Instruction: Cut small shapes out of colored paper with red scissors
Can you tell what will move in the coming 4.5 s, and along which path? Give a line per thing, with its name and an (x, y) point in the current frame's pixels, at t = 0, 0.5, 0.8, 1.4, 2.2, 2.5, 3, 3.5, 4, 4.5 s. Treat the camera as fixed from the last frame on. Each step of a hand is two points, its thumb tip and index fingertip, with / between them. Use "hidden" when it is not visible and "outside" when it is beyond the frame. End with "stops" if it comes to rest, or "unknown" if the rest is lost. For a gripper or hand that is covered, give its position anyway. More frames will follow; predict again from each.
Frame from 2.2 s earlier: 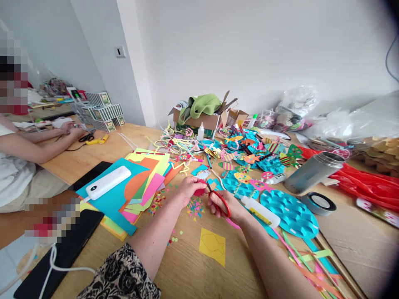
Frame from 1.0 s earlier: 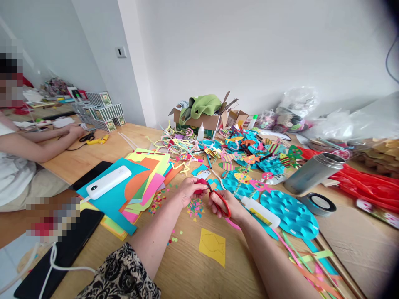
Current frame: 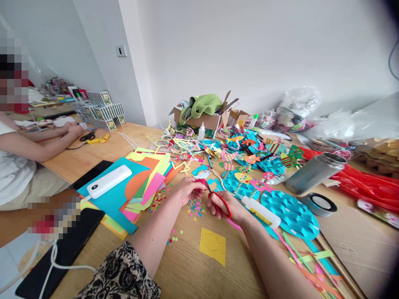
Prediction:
right hand: (209, 194)/(210, 207) (206, 198)/(209, 208) (206, 198)/(210, 209) (206, 198)/(210, 209) (204, 200)/(212, 210) (206, 197)/(212, 207) stops

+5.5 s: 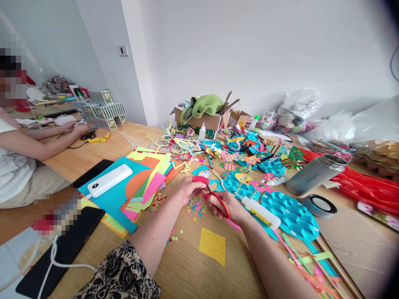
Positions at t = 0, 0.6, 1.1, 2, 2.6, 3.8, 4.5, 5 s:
red-handled scissors: (216, 198) (215, 198) (215, 198) (216, 198) (216, 200) (362, 141) hidden (318, 231)
small red paper piece: (201, 179) (202, 180) (202, 180) (203, 182) (202, 183) (242, 266) outside (233, 295)
left hand: (207, 186)/(207, 185) (208, 186)/(207, 185) (207, 185)/(207, 184) (208, 186)/(208, 186) (207, 185)/(208, 184) (247, 274)/(247, 261) outside outside
right hand: (205, 198)/(212, 208) (206, 198)/(211, 208) (206, 197)/(211, 207) (207, 196)/(210, 207) (207, 197)/(210, 207) outside/(314, 131) unknown

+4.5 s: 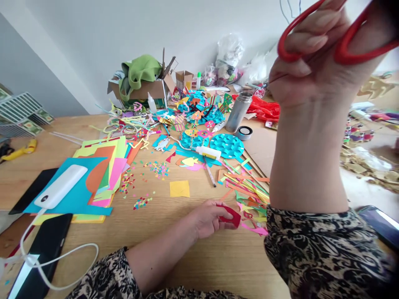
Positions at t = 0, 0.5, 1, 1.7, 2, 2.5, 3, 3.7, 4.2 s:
red-handled scissors: (340, 25) (219, 145) (210, 176) (191, 174) (193, 174) (185, 202) (185, 192) stops
small red paper piece: (230, 217) (201, 210) (205, 216) (176, 181) (176, 180) (180, 212) stops
pile of multicolored paper dots: (128, 181) (128, 181) (128, 181) (128, 181) (128, 181) (128, 181) (128, 181) (136, 180) (137, 174)
left hand: (235, 219)/(232, 212) (208, 218)/(207, 213) (205, 221)/(206, 217) (179, 178)/(177, 182) (178, 178)/(177, 177) (117, 186)/(114, 180) (120, 193)/(125, 179) (136, 188)/(141, 180) (148, 184)/(151, 175)
right hand: outside/(287, 60) (214, 118)/(209, 147) (196, 169)/(201, 184) (179, 173)/(183, 176) (180, 174)/(184, 175) (181, 200)/(186, 204) (177, 189)/(184, 194) (179, 188)/(186, 193) (180, 187)/(186, 193)

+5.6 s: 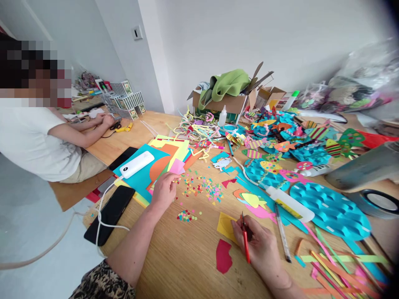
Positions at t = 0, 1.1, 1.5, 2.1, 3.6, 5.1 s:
red-handled scissors: (245, 236) (252, 236) (249, 233) (257, 228) (262, 229) (246, 236)
small red paper piece: (223, 257) (223, 255) (219, 237) (231, 226) (235, 210) (227, 202)
left hand: (170, 182)/(180, 178) (222, 263)/(224, 253) (221, 248)/(224, 221) (234, 227)/(232, 216) (244, 218)/(242, 219) (236, 208)/(235, 210)
right hand: (235, 223)/(242, 236) (235, 223)/(244, 234) (231, 228)/(235, 232) (236, 221)/(241, 222) (242, 217)/(245, 226) (236, 223)/(233, 241)

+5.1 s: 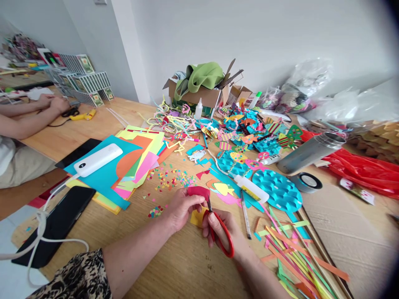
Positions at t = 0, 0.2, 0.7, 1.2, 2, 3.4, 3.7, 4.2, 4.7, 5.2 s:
small red paper piece: (199, 194) (199, 194) (199, 193) (198, 192) (201, 198) (203, 206) stops

